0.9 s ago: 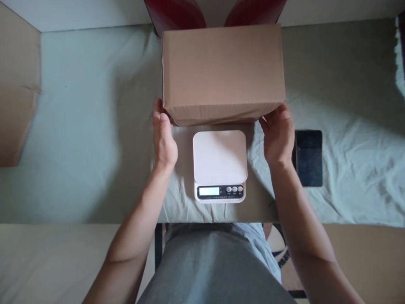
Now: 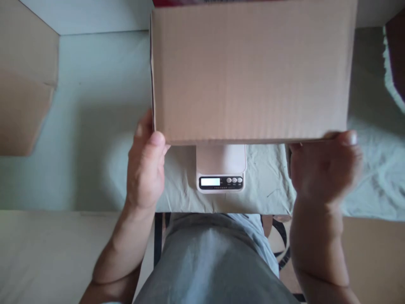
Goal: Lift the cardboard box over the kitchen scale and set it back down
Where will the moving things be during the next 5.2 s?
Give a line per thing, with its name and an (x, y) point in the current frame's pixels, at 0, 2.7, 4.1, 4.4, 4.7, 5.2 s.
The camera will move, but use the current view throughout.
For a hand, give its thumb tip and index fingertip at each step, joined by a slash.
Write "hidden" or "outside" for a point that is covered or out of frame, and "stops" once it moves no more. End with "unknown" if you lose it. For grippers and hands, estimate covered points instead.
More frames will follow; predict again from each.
plain brown rectangular cardboard box: (252, 73) (226, 71) (232, 97) (228, 112) stops
left hand: (160, 134)/(165, 109) (184, 101)/(173, 89) (160, 152)/(162, 136) (163, 164)/(166, 148) (150, 163)/(163, 148) (156, 159)/(161, 165)
right hand: (359, 128)/(319, 125) (269, 103)/(269, 87) (317, 150)/(296, 139) (309, 163)/(288, 147) (313, 160)/(282, 147) (288, 157)/(272, 150)

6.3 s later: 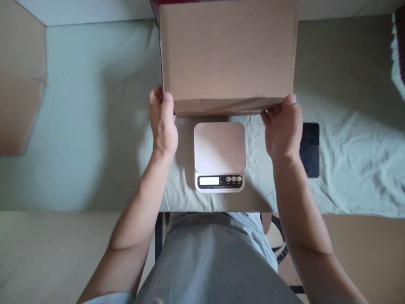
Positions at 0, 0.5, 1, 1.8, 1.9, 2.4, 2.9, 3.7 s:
plain brown rectangular cardboard box: (228, 56) (225, 68) (238, 49) (228, 117) (230, 118) (228, 117) (232, 107) (223, 68)
left hand: (162, 92)/(168, 89) (160, 105)/(171, 108) (149, 85)/(160, 76) (156, 163)/(160, 144) (149, 166)/(161, 146) (163, 163)/(170, 163) (152, 180)/(165, 158) (162, 112)/(170, 101)
right hand: (293, 94)/(270, 89) (293, 100)/(268, 106) (324, 81)/(286, 83) (306, 161)/(287, 145) (313, 161)/(285, 145) (269, 164)/(265, 159) (291, 170)/(286, 150) (269, 113)/(263, 100)

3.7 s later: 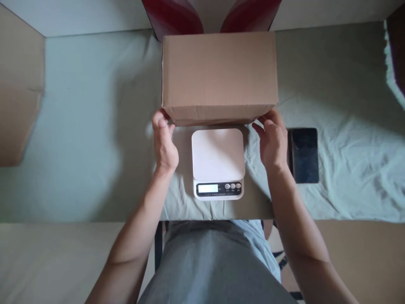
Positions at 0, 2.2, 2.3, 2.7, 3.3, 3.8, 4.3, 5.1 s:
plain brown rectangular cardboard box: (220, 76) (223, 122) (223, 122) (224, 126) (236, 102) (236, 53) (220, 75) (221, 78)
left hand: (159, 121)/(167, 109) (172, 172)/(172, 165) (173, 172)/(172, 167) (162, 184)/(159, 172) (164, 185)/(164, 164) (165, 134)/(167, 123) (173, 121)/(173, 116) (172, 132)/(174, 126)

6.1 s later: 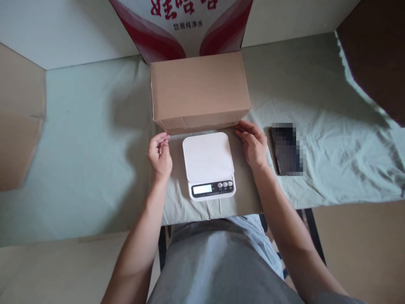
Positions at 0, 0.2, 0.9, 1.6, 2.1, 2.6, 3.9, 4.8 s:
plain brown rectangular cardboard box: (200, 90) (200, 90) (200, 90) (207, 123) (206, 141) (205, 141) (198, 92) (198, 92)
left hand: (165, 141)/(166, 135) (165, 142)/(166, 135) (158, 136)/(158, 129) (143, 162)/(158, 140) (139, 180)/(154, 158) (157, 180)/(159, 172) (156, 127)/(160, 119) (168, 139)/(162, 127)
right hand: (241, 134)/(241, 122) (242, 133)/(240, 122) (247, 125)/(242, 118) (280, 144)/(260, 129) (289, 159)/(260, 144) (259, 167)/(253, 157) (243, 120)/(237, 106) (242, 125)/(235, 114)

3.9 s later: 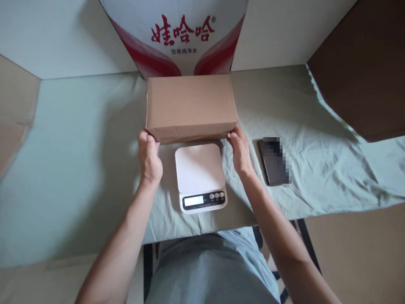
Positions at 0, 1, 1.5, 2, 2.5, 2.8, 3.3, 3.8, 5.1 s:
plain brown rectangular cardboard box: (191, 106) (192, 107) (190, 97) (191, 108) (185, 91) (194, 132) (194, 155) (198, 156) (203, 153)
left hand: (150, 137)/(153, 130) (161, 149)/(155, 137) (134, 128)/(151, 115) (132, 131)/(139, 115) (105, 125)/(129, 99) (134, 165)/(141, 138) (137, 192)/(137, 162) (144, 186)/(148, 159) (163, 182)/(165, 171)
right hand: (233, 133)/(228, 120) (232, 137)/(226, 127) (247, 119)/(237, 102) (246, 121)/(234, 112) (267, 115)/(248, 93) (257, 152)/(251, 124) (255, 172)/(253, 145) (256, 173)/(250, 147) (239, 176)/(235, 172)

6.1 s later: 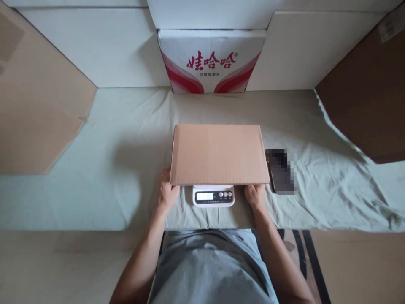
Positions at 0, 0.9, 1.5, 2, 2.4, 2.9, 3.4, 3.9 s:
plain brown rectangular cardboard box: (219, 154) (219, 154) (219, 154) (221, 116) (213, 115) (210, 119) stops
left hand: (178, 178)/(181, 169) (177, 178)/(179, 169) (158, 184)/(160, 176) (189, 163)/(178, 142) (181, 143)/(180, 134) (177, 147)/(166, 137) (180, 148)/(171, 138) (179, 151)/(175, 141)
right hand: (247, 182)/(242, 173) (247, 178)/(240, 176) (264, 182)/(265, 171) (254, 163)/(260, 140) (241, 145)/(240, 129) (243, 148)/(248, 137) (243, 148)/(246, 137) (243, 149)/(240, 143)

